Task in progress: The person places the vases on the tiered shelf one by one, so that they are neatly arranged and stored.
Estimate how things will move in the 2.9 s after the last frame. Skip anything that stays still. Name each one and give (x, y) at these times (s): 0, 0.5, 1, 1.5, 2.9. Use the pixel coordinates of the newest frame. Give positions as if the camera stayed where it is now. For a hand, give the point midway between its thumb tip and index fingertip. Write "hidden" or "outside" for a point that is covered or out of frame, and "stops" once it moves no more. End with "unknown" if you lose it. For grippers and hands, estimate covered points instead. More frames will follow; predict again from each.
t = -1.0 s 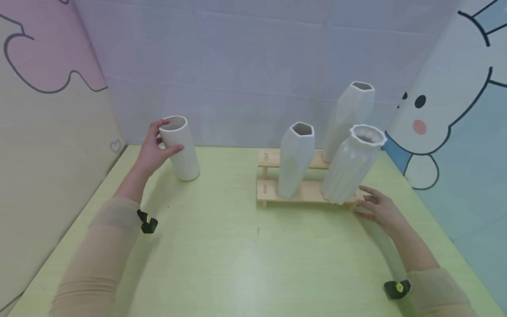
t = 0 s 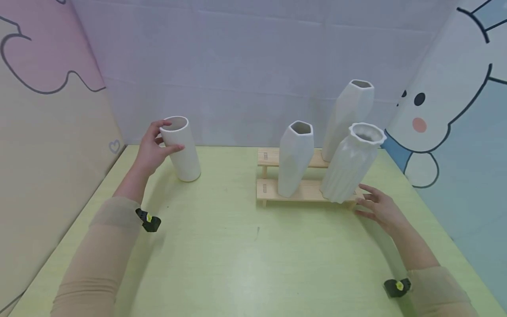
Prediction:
white cylindrical vase: (181, 149) (184, 147) (188, 144) (190, 135) (226, 106)
left hand: (176, 134) (177, 131) (181, 125) (181, 115) (219, 83)

